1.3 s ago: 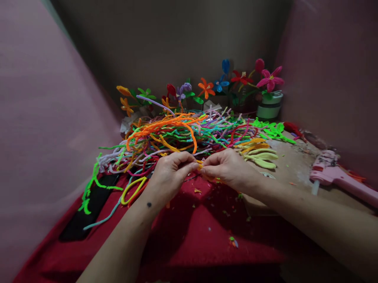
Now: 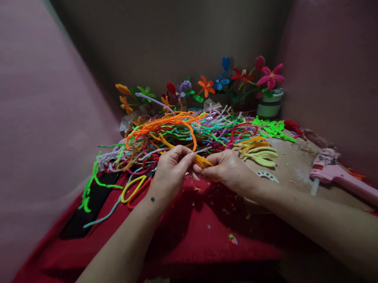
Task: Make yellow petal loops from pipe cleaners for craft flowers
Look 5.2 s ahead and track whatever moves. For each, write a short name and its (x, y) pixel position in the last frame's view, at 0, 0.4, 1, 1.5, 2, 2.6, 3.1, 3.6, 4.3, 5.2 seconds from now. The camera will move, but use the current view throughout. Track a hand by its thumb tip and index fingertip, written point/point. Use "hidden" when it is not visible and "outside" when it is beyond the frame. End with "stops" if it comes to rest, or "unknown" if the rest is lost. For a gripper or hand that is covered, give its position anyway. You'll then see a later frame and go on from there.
yellow-orange pipe cleaner petal: (201, 161) (201, 163) (201, 162) (200, 166) (201, 163) (212, 143) (212, 143) (212, 142) (207, 148) (201, 157)
left hand: (198, 155)/(196, 160) (198, 155)/(199, 161) (198, 157)/(199, 162) (198, 158)/(199, 162) (200, 159)/(199, 164) (215, 165)/(213, 168) (217, 168)/(213, 172) (207, 170)/(214, 168) (208, 168)/(214, 168) (201, 169)/(201, 175)
right hand: (195, 171)/(203, 179) (198, 175)/(201, 179) (201, 172)/(203, 179) (198, 166)/(202, 176) (200, 171)/(200, 182) (208, 148)/(204, 151) (208, 148)/(207, 150) (211, 147)/(207, 149) (208, 157)/(211, 160) (206, 164)/(205, 173)

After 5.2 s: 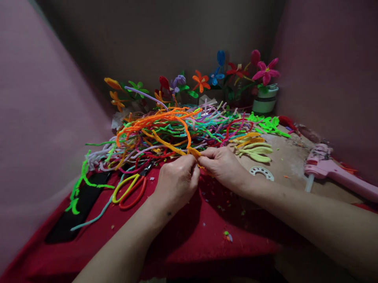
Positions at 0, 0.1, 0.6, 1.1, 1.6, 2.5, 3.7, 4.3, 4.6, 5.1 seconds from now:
yellow-orange pipe cleaner petal: (196, 153) (195, 154) (196, 155) (199, 147) (197, 148) (197, 151) (198, 156) (189, 145) (191, 146) (187, 146)
left hand: (195, 166)/(195, 173) (195, 167)/(195, 173) (194, 166)/(195, 167) (197, 158)/(190, 156) (199, 161)/(192, 164) (200, 169)/(203, 157) (204, 165)/(199, 176) (188, 155)/(187, 157) stops
right hand: (200, 161)/(199, 170) (199, 161)/(196, 169) (201, 163)/(198, 171) (200, 155)/(199, 160) (197, 158)/(199, 164) (195, 160)/(198, 162) (199, 147)/(200, 150) (194, 158)/(198, 162) (200, 152)/(198, 154) (196, 150)/(202, 155)

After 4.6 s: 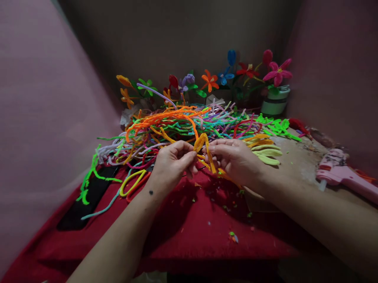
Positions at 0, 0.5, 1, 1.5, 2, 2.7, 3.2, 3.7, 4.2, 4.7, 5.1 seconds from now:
yellow-orange pipe cleaner petal: (200, 144) (196, 144) (203, 148) (207, 148) (204, 147) (204, 158) (202, 158) (210, 158) (207, 152) (201, 171) (200, 168)
left hand: (198, 155)/(197, 158) (197, 155)/(194, 158) (207, 161)/(203, 164) (208, 159)/(206, 156) (205, 157)/(200, 147) (201, 159)/(199, 160) (198, 151)/(193, 146) (210, 165)/(206, 166) (203, 152)/(197, 149) (202, 155)/(202, 159) (200, 158)/(201, 164)
right hand: (209, 150)/(207, 152) (205, 148)/(211, 154) (210, 149)/(217, 153) (206, 154)/(212, 160) (204, 156)/(210, 158) (207, 148)/(210, 152) (206, 149)/(206, 153) (209, 147)/(209, 153) (203, 154)/(203, 157) (198, 168)/(199, 176) (198, 174)/(203, 184)

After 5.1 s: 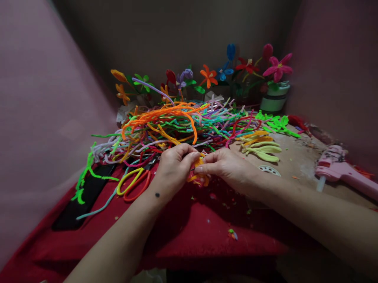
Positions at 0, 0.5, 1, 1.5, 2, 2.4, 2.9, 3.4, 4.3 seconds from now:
yellow-orange pipe cleaner petal: (199, 166) (199, 163) (205, 149) (206, 150) (213, 139) (219, 135) (215, 137) (206, 142) (199, 147)
left hand: (199, 155)/(200, 161) (203, 154)/(200, 161) (205, 157)/(200, 163) (194, 157)/(196, 161) (215, 162)/(209, 172) (216, 158)/(216, 162) (216, 154)/(216, 157) (202, 146)/(200, 151) (203, 151)/(202, 151)
right hand: (196, 171)/(201, 181) (195, 169)/(200, 177) (198, 155)/(209, 165) (201, 153)/(207, 163) (207, 141)/(212, 152) (212, 136)/(217, 145) (208, 142)/(212, 150) (204, 144)/(204, 157) (200, 155)/(202, 159)

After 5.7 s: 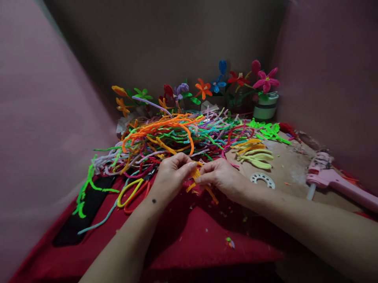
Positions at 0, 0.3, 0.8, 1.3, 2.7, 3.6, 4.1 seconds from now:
right hand: (197, 181)/(204, 186) (197, 178)/(204, 182) (197, 178)/(204, 182) (199, 177)/(205, 179) (198, 179)/(202, 182) (195, 181)/(194, 184) (194, 177)/(195, 179)

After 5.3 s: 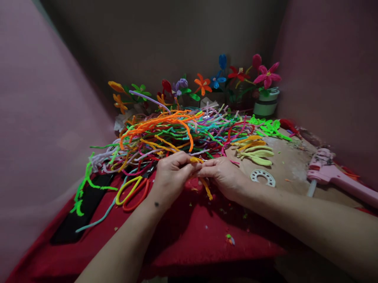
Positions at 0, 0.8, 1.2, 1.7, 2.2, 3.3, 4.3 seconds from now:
yellow-orange pipe cleaner petal: (196, 162) (202, 152) (204, 154) (204, 155) (203, 159) (206, 156) (203, 158)
right hand: (196, 176)/(198, 178) (201, 158)/(202, 161) (200, 162)/(199, 160) (200, 163)/(200, 163) (200, 166)/(199, 169) (199, 160)/(203, 166) (201, 154)/(199, 160)

